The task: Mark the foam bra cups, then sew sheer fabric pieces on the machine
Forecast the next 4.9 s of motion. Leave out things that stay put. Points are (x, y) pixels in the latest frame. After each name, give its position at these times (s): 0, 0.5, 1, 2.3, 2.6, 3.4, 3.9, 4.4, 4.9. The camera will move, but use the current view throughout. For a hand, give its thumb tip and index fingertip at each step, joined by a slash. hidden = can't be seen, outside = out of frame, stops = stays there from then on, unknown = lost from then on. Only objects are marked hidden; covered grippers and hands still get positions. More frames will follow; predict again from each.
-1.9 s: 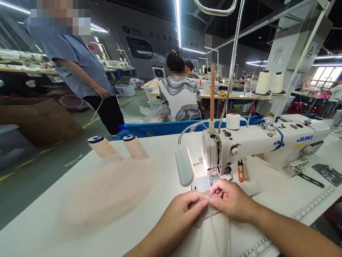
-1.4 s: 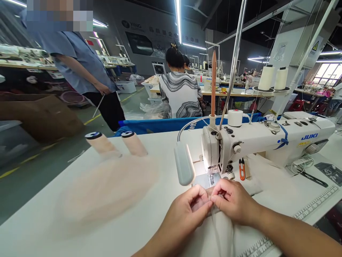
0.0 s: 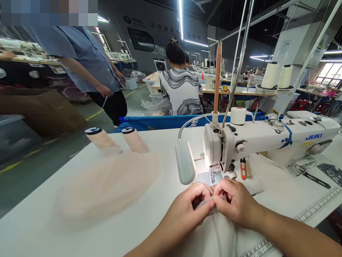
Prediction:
sheer pale pink fabric piece: (219, 225) (219, 225) (218, 223) (219, 205) (219, 202) (212, 187) (211, 193) (215, 201) (214, 197)
left hand: (215, 199)/(203, 209) (217, 200)/(206, 207) (210, 198)/(204, 205) (207, 199)/(215, 190) (208, 204)/(216, 189) (204, 196)/(205, 202) (212, 193)/(207, 211) (206, 208)/(216, 212) (202, 195)/(214, 199)
right hand: (216, 200)/(218, 202) (216, 200)/(218, 202) (217, 197)/(220, 200) (225, 187)/(220, 191) (223, 188)/(219, 193) (222, 182)/(222, 189) (220, 190)/(221, 197) (222, 207)/(229, 211) (218, 200)/(218, 199)

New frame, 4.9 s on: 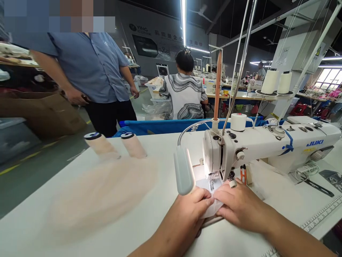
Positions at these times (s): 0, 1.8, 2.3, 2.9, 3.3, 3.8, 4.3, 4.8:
sheer pale pink fabric piece: (213, 206) (214, 203) (213, 196) (213, 189) (214, 198) (216, 199) (219, 202) (218, 205)
right hand: (218, 209)/(218, 208) (225, 201)/(220, 208) (225, 197)/(220, 202) (225, 190)/(217, 186) (228, 190)/(219, 190) (231, 192)/(225, 198) (232, 190)/(229, 199) (230, 200)/(218, 202)

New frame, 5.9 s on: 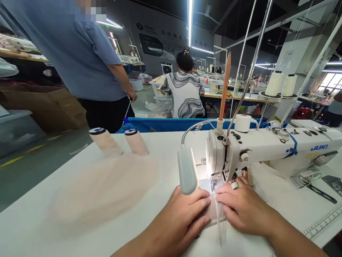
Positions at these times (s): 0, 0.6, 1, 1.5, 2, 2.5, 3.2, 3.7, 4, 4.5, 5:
sheer pale pink fabric piece: (217, 208) (213, 195) (210, 197) (216, 209) (216, 207) (215, 203) (214, 202) (214, 196) (213, 189) (209, 189) (170, 239)
left hand: (204, 215)/(212, 208) (213, 200)/(208, 203) (205, 195)/(210, 200) (206, 218)/(212, 228) (205, 216)/(214, 224) (201, 203)/(213, 207) (200, 206)/(211, 214) (198, 205)/(212, 207) (202, 197)/(212, 198) (202, 198)/(207, 183) (186, 194)/(195, 197)
right hand: (226, 209)/(216, 207) (222, 191)/(220, 200) (217, 196)/(213, 210) (221, 221)/(227, 227) (222, 215)/(229, 223) (224, 202)/(226, 212) (224, 203)/(221, 212) (225, 200)/(218, 205) (226, 194)/(218, 195) (226, 194)/(217, 195) outside/(169, 243)

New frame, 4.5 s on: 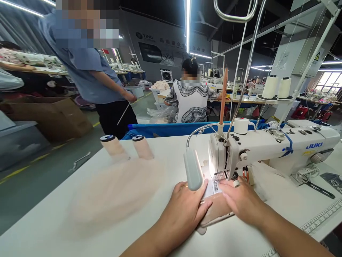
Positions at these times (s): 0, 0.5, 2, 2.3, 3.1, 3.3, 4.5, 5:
sheer pale pink fabric piece: (212, 189) (178, 235) (214, 218) (213, 216) (214, 218) (214, 219) (214, 222) (215, 222)
left hand: (206, 198)/(210, 184) (191, 194)/(199, 197) (218, 201)/(204, 215) (212, 202)/(205, 213) (215, 203)/(214, 217) (215, 203)/(211, 221) (215, 208)/(207, 217) (216, 205)/(211, 217)
right hand: (228, 193)/(220, 195) (196, 253)/(178, 238) (206, 225)/(216, 209) (220, 202)/(222, 208) (216, 205)/(216, 203) (218, 204)/(217, 206) (219, 207)/(222, 212) (221, 207)/(223, 210)

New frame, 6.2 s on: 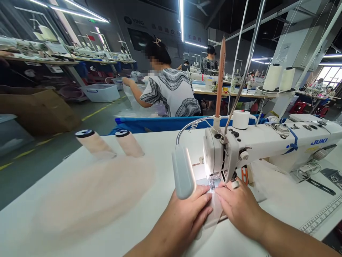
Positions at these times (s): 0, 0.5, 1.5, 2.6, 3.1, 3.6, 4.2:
sheer pale pink fabric piece: (215, 207) (214, 203) (209, 196) (216, 201) (214, 198) (213, 192) (219, 201)
left hand: (204, 204)/(212, 204) (209, 214)/(212, 196) (203, 197)/(208, 210) unknown
right hand: (224, 196)/(216, 199) (226, 197)/(219, 201) (218, 192)/(215, 197) (226, 203)/(224, 212) (229, 200)/(219, 207) (230, 197)/(218, 199) (242, 182)/(236, 189)

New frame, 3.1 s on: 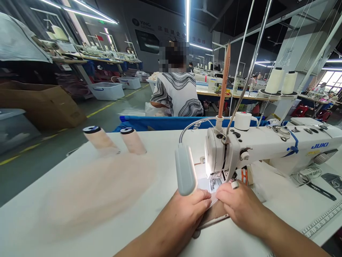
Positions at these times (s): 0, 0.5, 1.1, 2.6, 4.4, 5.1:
sheer pale pink fabric piece: (214, 198) (213, 192) (218, 201) (215, 196) (208, 191) (206, 186)
left hand: (202, 204)/(212, 211) (203, 198)/(213, 204) (200, 199)/(199, 209) (205, 205)/(213, 205) unknown
right hand: (228, 200)/(218, 207) (229, 198)/(217, 200) (242, 183)/(235, 190) (231, 199)/(221, 201) (223, 191)/(215, 202) (217, 193)/(209, 199)

